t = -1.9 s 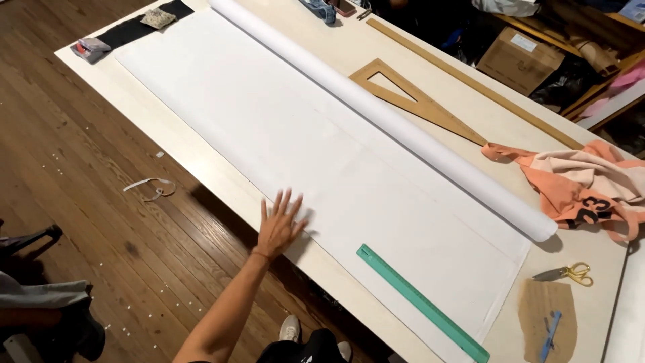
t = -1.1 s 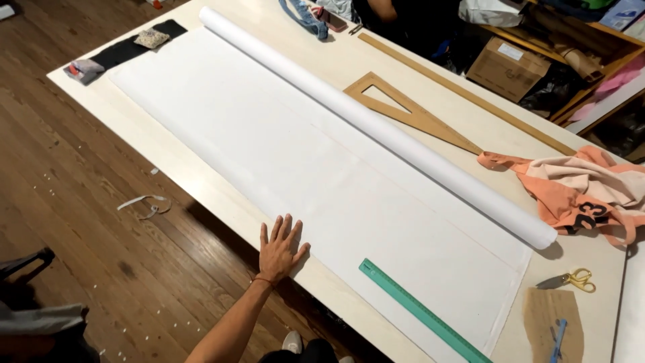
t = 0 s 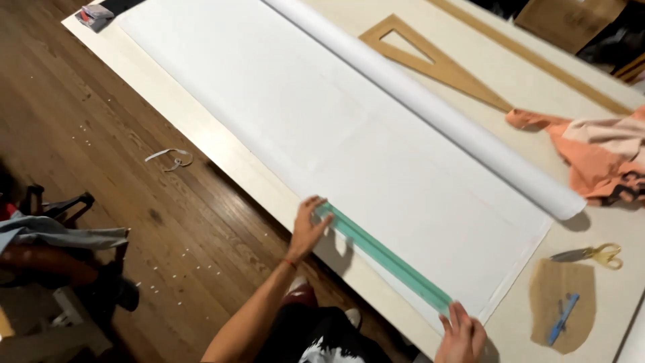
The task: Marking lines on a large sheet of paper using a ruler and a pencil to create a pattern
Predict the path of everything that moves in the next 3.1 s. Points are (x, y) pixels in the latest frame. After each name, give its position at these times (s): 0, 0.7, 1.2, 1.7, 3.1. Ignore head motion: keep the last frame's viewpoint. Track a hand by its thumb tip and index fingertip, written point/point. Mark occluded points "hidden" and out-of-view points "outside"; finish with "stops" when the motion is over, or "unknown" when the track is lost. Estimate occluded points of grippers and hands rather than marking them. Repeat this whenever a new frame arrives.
green plastic ruler: (385, 259) (322, 190) (323, 185) stops
left hand: (332, 214)/(327, 199) (295, 177)/(297, 160) (310, 208)/(319, 187) (311, 209)/(320, 186) (313, 218)/(325, 191)
right hand: (468, 319)/(468, 318) (380, 250)/(380, 248) (364, 241)/(367, 234) (363, 241)/(365, 234) (370, 241)/(372, 237)

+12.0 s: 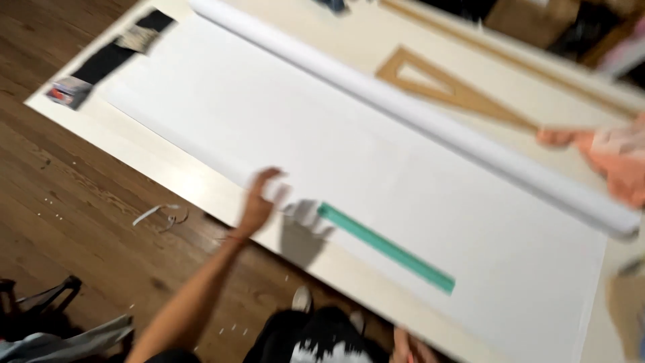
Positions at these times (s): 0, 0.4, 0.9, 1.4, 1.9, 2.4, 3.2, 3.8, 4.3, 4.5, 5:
green plastic ruler: (387, 247) (390, 240) (402, 241) (409, 243) (394, 237) (381, 234) stops
small red marking chalk: (410, 358) (376, 314) (392, 295) (405, 278) (418, 262) (404, 245) (405, 246) (405, 246) (407, 243) (405, 245) (377, 222)
left hand: (275, 188)/(274, 171) (383, 283)/(388, 259) (383, 284)/(389, 256) (383, 284)/(390, 256) (381, 283)/(388, 253) (380, 280)/(385, 254) stops
right hand: (401, 354)/(401, 362) (378, 314)/(373, 314) (436, 302)/(435, 302) (438, 301)/(437, 301) (417, 264)/(420, 259) (404, 249)/(403, 244) (404, 248)/(403, 244) (405, 250)/(402, 246) (406, 248)/(403, 245) (406, 248)/(403, 244) (377, 223)/(380, 221)

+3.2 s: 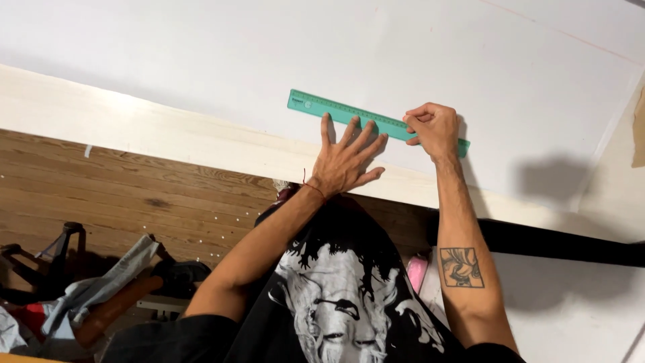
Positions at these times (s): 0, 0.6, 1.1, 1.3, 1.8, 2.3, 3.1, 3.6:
small red marking chalk: (407, 115) (407, 115) (410, 110) (408, 114) (370, 97) (357, 103) (358, 101) (359, 97)
right hand: (407, 117)/(405, 112) (408, 119)/(404, 115) (409, 117)/(406, 113) (409, 117)/(405, 113) (370, 99)/(373, 93) (353, 107)/(351, 102) (359, 105)/(356, 100) (358, 102)/(355, 98)

